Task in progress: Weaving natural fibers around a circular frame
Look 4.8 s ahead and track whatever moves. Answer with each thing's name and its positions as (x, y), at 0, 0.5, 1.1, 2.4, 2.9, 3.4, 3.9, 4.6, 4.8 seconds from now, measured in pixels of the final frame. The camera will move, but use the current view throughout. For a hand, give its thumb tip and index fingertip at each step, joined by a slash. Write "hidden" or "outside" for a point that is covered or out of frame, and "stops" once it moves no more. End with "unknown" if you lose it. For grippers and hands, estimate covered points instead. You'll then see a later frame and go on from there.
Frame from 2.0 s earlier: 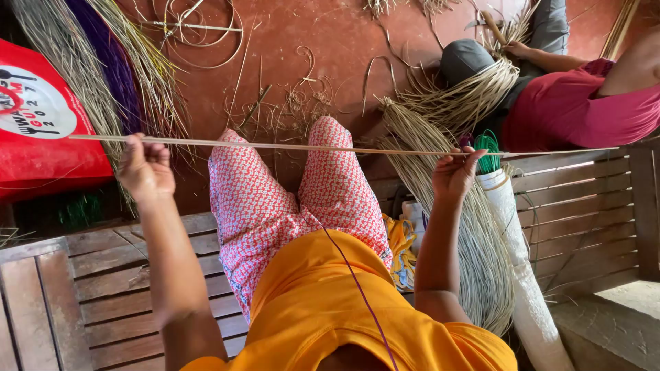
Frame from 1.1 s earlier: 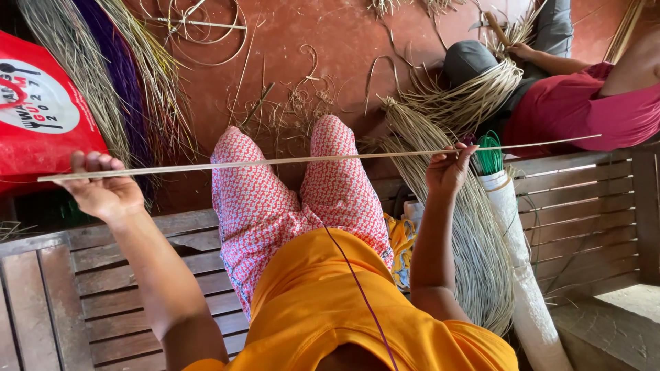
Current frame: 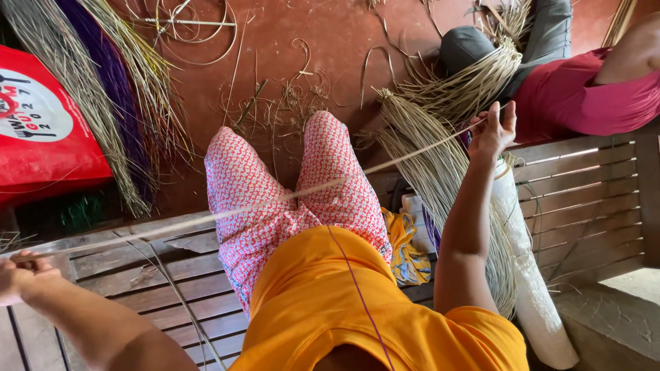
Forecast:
long flat bamboo strip: (270, 202) (269, 278) (286, 282) (309, 281) (308, 284) (306, 286) (299, 289) (277, 251) (274, 184)
left hand: outside/(2, 256) (60, 142)/(37, 125) (178, 79)/(171, 74) (238, 86)/(230, 83) (247, 95)/(247, 87) (243, 119)/(247, 103) (244, 139)/(254, 125) (240, 99)/(261, 90) (245, 79)/(264, 72)
right hand: (497, 103)/(513, 100) (446, 55)/(446, 35) (350, 39)/(342, 10) (298, 96)/(276, 83) (283, 113)/(263, 105) (278, 122)/(260, 116) (268, 119)/(261, 120) (271, 85)/(286, 83) (276, 59)/(297, 65)

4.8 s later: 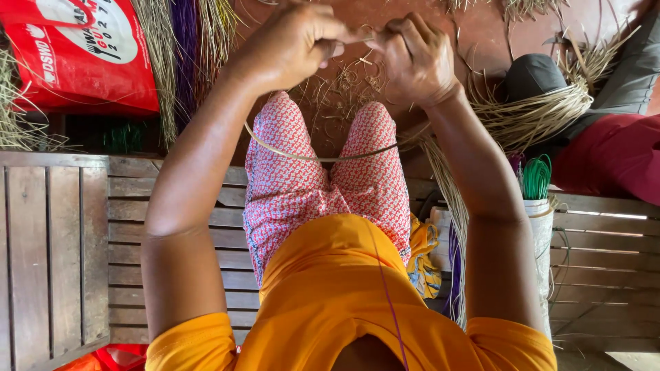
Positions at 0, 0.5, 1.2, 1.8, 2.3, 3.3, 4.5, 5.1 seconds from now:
long flat bamboo strip: (330, 160) (333, 148) (351, 146) (337, 147) (333, 147) (318, 138) (356, 142) (339, 168)
left hand: (335, 49)/(356, 46) (291, 115)/(327, 106) (338, 122)/(355, 114) (355, 99)/(356, 114) (363, 107)/(359, 116) (350, 69)/(351, 83) (258, 13)/(260, 8) (275, 36)/(282, 44)
right hand: (375, 36)/(391, 47) (344, 95)/(345, 98) (371, 98)/(394, 108) (364, 100)/(388, 106) (367, 102)/(384, 110) (410, 47)/(405, 26) (461, 79)/(441, 100) (451, 74)/(427, 91)

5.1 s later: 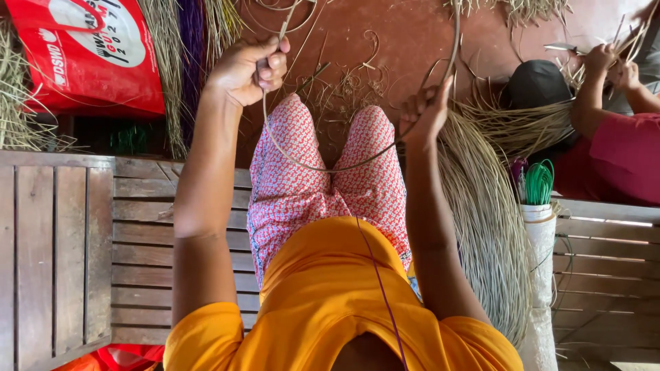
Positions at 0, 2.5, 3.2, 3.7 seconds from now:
long flat bamboo strip: (340, 170) hidden (331, 147) (335, 147)
right hand: (452, 78)/(428, 95) (377, 137)/(365, 141) (353, 98)/(358, 103) (359, 90)/(367, 98)

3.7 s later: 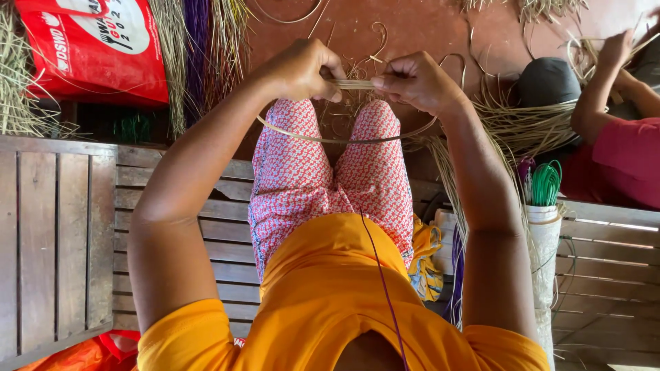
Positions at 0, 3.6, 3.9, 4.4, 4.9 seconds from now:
long flat bamboo strip: (345, 141) hidden (65, 180) (319, 127) (286, 143)
right hand: (372, 83)/(380, 92) (355, 107)/(361, 101) (375, 72)/(359, 60) (465, 78)/(458, 77) (378, 106)/(384, 98)

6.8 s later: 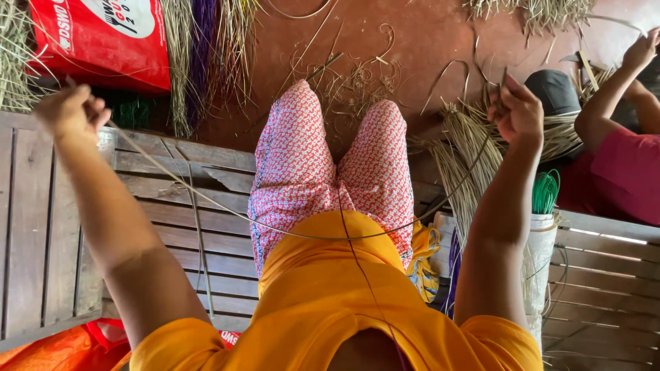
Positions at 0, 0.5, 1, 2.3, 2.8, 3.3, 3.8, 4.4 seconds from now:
long flat bamboo strip: (325, 238) (324, 255) (330, 256) (354, 138) (356, 135) (359, 135) (352, 135) (349, 134)
left hand: (87, 90)/(89, 92) (233, 20)/(235, 15) (329, 78)/(337, 68) (348, 35)/(351, 39) (325, 98)/(360, 87) (345, 94)/(365, 93) (343, 96)/(339, 101) (348, 102)/(346, 103)
right hand: (498, 90)/(501, 72) (408, 72)/(398, 52) (357, 93)/(338, 85) (402, 27)/(403, 39) (384, 63)/(385, 92) (376, 87)/(402, 95) (376, 92)/(398, 99) (372, 98)/(383, 106)

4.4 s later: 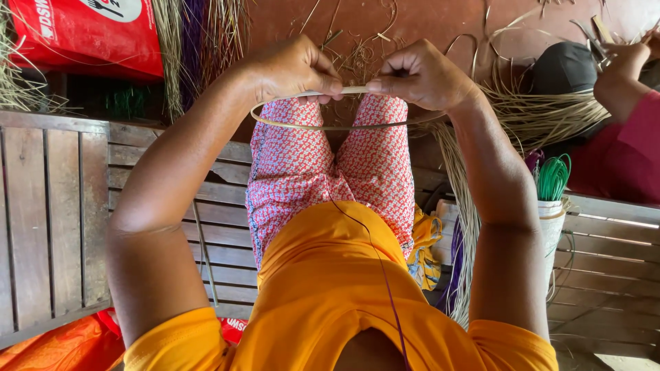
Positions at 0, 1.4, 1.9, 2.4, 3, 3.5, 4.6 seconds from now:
thin purple fiber strand: (384, 276) (396, 144) (374, 99) (361, 95) (341, 88) (396, 82) (349, 97)
left hand: (343, 93)/(341, 94) (330, 88)/(333, 98) (336, 86)/(344, 85) (339, 84)/(348, 82) (336, 89)/(333, 96) (317, 86)/(311, 97) (323, 65)/(316, 77)
right hand: (369, 89)/(381, 96) (400, 153)/(397, 168) (372, 108)/(368, 122) (363, 106)/(366, 130) (353, 103)/(340, 107) (500, 38)/(493, 43) (342, 102)/(352, 96)

